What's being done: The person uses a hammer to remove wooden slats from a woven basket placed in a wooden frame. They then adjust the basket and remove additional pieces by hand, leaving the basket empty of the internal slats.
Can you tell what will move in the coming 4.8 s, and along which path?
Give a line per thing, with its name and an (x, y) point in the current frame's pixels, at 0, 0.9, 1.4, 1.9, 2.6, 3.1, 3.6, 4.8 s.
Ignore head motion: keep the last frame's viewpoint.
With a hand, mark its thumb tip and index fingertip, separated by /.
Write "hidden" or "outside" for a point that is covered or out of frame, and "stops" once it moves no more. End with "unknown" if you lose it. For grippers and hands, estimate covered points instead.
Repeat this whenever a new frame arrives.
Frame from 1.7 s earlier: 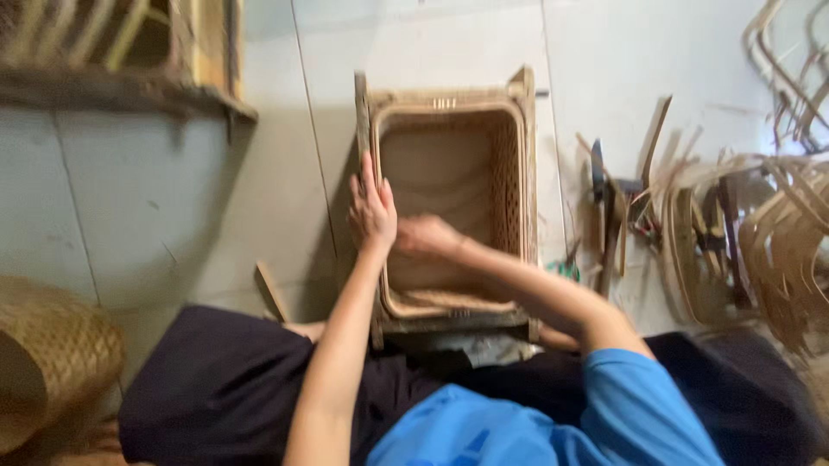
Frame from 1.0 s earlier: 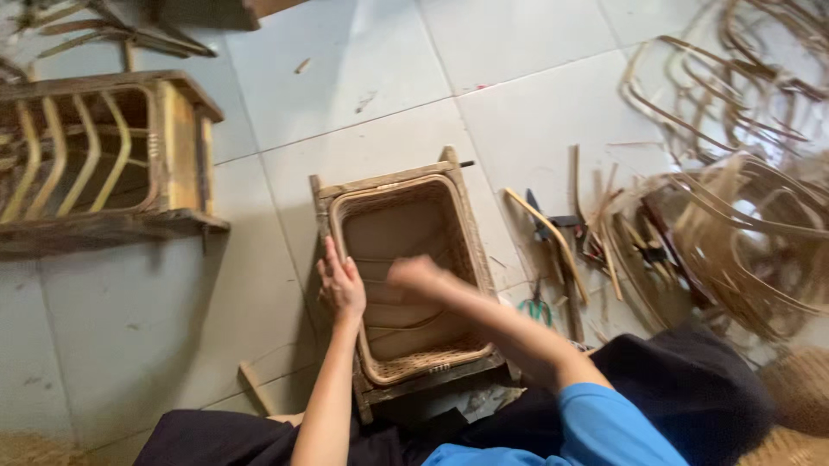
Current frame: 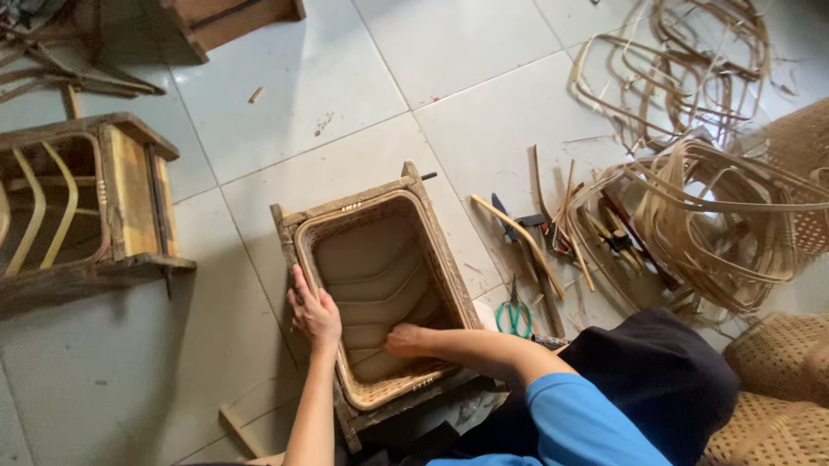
wooden frame holding a woven basket: (381, 298) (371, 284) (369, 284) (369, 280) (367, 281) (369, 289) (372, 286) (374, 303)
bunch of bent bamboo slats: (373, 306) (377, 302) (382, 301) (389, 319) (390, 298) (506, 236) (527, 242) (527, 242)
left hand: (322, 289)/(294, 266) (316, 286)/(287, 262) (312, 286)/(284, 262) (313, 285)/(284, 262) (318, 281)/(293, 258) (485, 355)/(447, 367) (487, 352)/(447, 362) (342, 276)/(342, 262)
right hand: (388, 351)/(393, 348) (380, 328)/(362, 328) (370, 316)/(371, 310) (374, 333)/(386, 321) (393, 318)/(387, 306) (475, 219)/(479, 204) (422, 299)/(414, 291) (414, 386)/(400, 373)

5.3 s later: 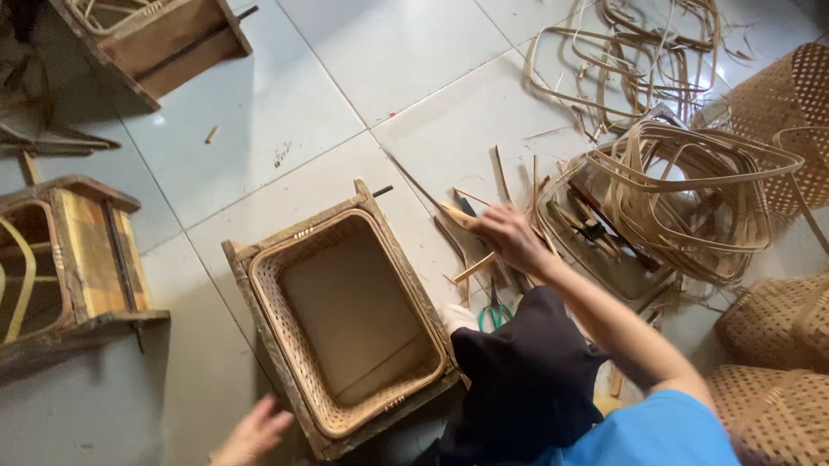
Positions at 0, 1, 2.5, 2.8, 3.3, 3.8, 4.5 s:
wooden frame holding a woven basket: (345, 318) (357, 309) (277, 235) (277, 240) (279, 242) (294, 234) (308, 225)
bunch of long bamboo slats: (456, 215) (480, 226) stops
dark metal socket wrench: hidden hidden (462, 288) (433, 301) (459, 282) (435, 295) (455, 287)
left hand: (284, 408)/(266, 393) (331, 402)/(318, 410) (290, 399)/(285, 393) (297, 401)/(292, 396) (295, 398)/(287, 399) (294, 390)/(287, 407) (300, 383)/(294, 393)
right hand: (469, 233)/(465, 229) (487, 345)/(485, 339) (457, 302)/(452, 287) (440, 322)/(436, 312) (433, 303)/(432, 302) (430, 310)/(425, 305) (429, 310)/(430, 303)

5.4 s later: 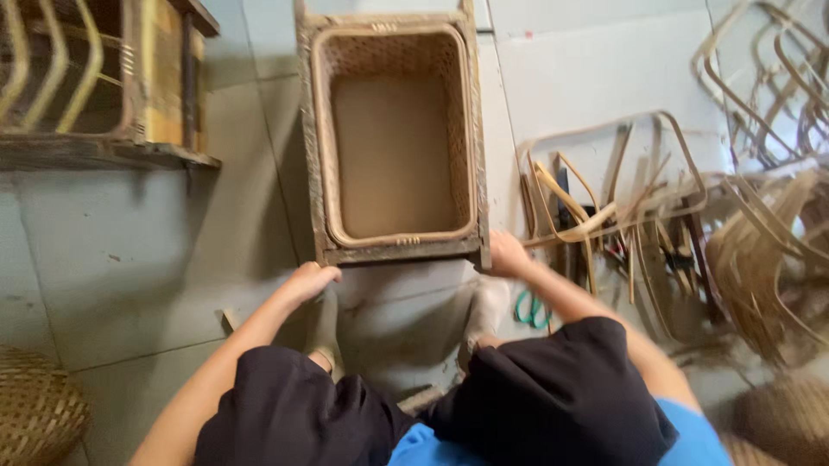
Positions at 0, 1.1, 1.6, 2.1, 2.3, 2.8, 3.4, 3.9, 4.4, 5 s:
wooden frame holding a woven basket: (395, 137) (386, 128) (392, 138) (391, 152) (380, 164) (384, 166) (394, 174) (405, 180) (406, 178) (395, 184)
dark metal socket wrench: (505, 249) (513, 245) (529, 249) (544, 231) (532, 79) (470, 21) (482, 34) (516, 45) (518, 42) (512, 48)
left hand: (336, 273)/(325, 281) (331, 270)/(321, 279) (335, 276)/(322, 284) (288, 164)/(289, 168) (289, 38)/(281, 50) (307, 29)/(304, 44) (316, 29)/(318, 46) (323, 31)/(324, 54) (328, 36)/(320, 65) (317, 48)/(310, 73)
right hand: (473, 254)/(478, 248) (482, 249)/(479, 235) (504, 258)/(509, 233) (544, 224)/(526, 218) (529, 86)/(534, 83) (462, 42)/(469, 39) (458, 51)/(464, 50) (462, 45)/(467, 43) (465, 38)/(474, 32) (461, 52)/(467, 48)

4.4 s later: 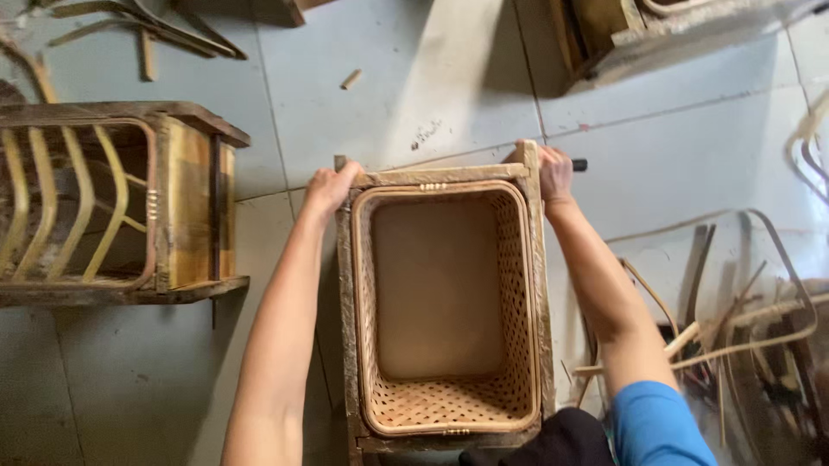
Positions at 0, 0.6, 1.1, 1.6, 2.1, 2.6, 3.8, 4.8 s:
wooden frame holding a woven basket: (444, 308) (434, 318) (432, 309) (436, 314) (434, 307) (431, 308) (431, 312) (422, 292)
dark metal socket wrench: (571, 164) (564, 170) (536, 166) (564, 169) (561, 166) (559, 165) (555, 172) (579, 149)
left hand: (359, 173)/(350, 197) (347, 186)/(340, 207) (350, 181)/(346, 196) (353, 178)/(338, 204) (350, 177)/(333, 200) (350, 176)/(336, 205) (348, 169)/(333, 179) (347, 162)/(329, 157)
right hand: (510, 159)/(519, 150) (504, 173)/(511, 166) (497, 180)/(501, 178) (503, 173)/(510, 158) (502, 167)/(505, 147) (495, 171)/(504, 166) (527, 209)/(528, 181) (546, 150)/(538, 142)

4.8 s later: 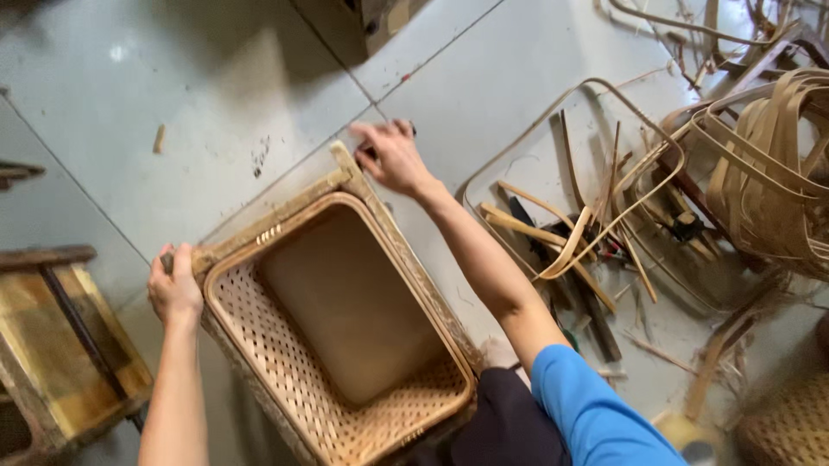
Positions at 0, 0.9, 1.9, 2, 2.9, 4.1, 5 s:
wooden frame holding a woven basket: (337, 326) (337, 331) (337, 325) (338, 326) (337, 331) (350, 332) (356, 336)
dark metal socket wrench: (391, 135) (395, 151) (393, 144) (394, 146) (391, 147) (264, 182) (281, 189)
left hand: (185, 249)/(169, 250) (187, 250)/(175, 255) (187, 251)/(170, 255) (188, 252)/(171, 256) (185, 253)/(171, 258) (201, 243)/(203, 235) (186, 267)/(181, 258)
right hand: (361, 150)/(352, 146) (357, 143)/(349, 140) (361, 144)/(351, 140) (362, 148)/(350, 140) (360, 142)/(350, 142) (264, 189)/(251, 181) (300, 194)/(272, 178)

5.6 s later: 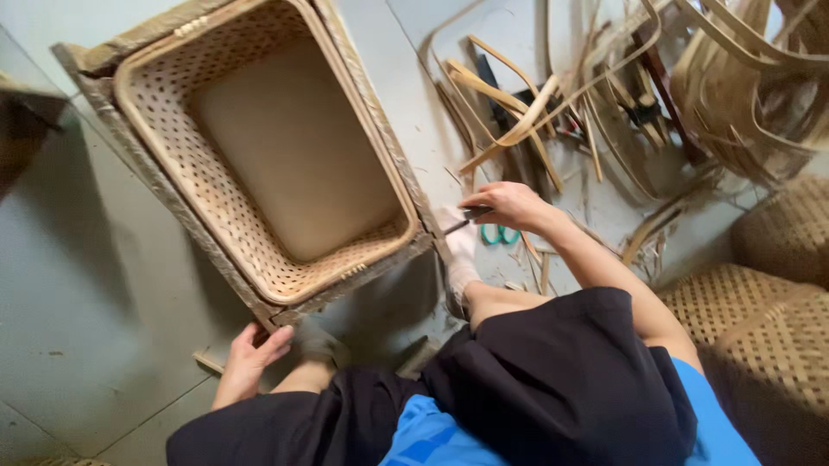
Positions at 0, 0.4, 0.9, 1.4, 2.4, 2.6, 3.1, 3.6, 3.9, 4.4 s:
wooden frame holding a woven basket: (266, 149) (250, 156) (252, 163) (249, 162) (242, 145) (242, 146) (241, 138) (237, 147) stops
dark metal socket wrench: (477, 212) (470, 226) (443, 241) (440, 239) (456, 225) (456, 229) (456, 214) (455, 225) (461, 212) (457, 219)
left hand: (285, 331)/(279, 319) (279, 341)/(275, 327) (284, 345)/(264, 325) (282, 345)/(257, 322) (277, 328)/(255, 314) (278, 326)/(258, 315) (277, 325)/(258, 308) (275, 327)/(245, 312) stops
right hand: (475, 225)/(461, 205) (480, 237)/(460, 220) (453, 262)/(458, 248) (442, 243)/(440, 234) (451, 214)/(438, 203) (450, 217)/(437, 206) (456, 214)/(442, 203) (450, 220)/(441, 205) (480, 221)/(470, 204) (457, 198)/(438, 195)

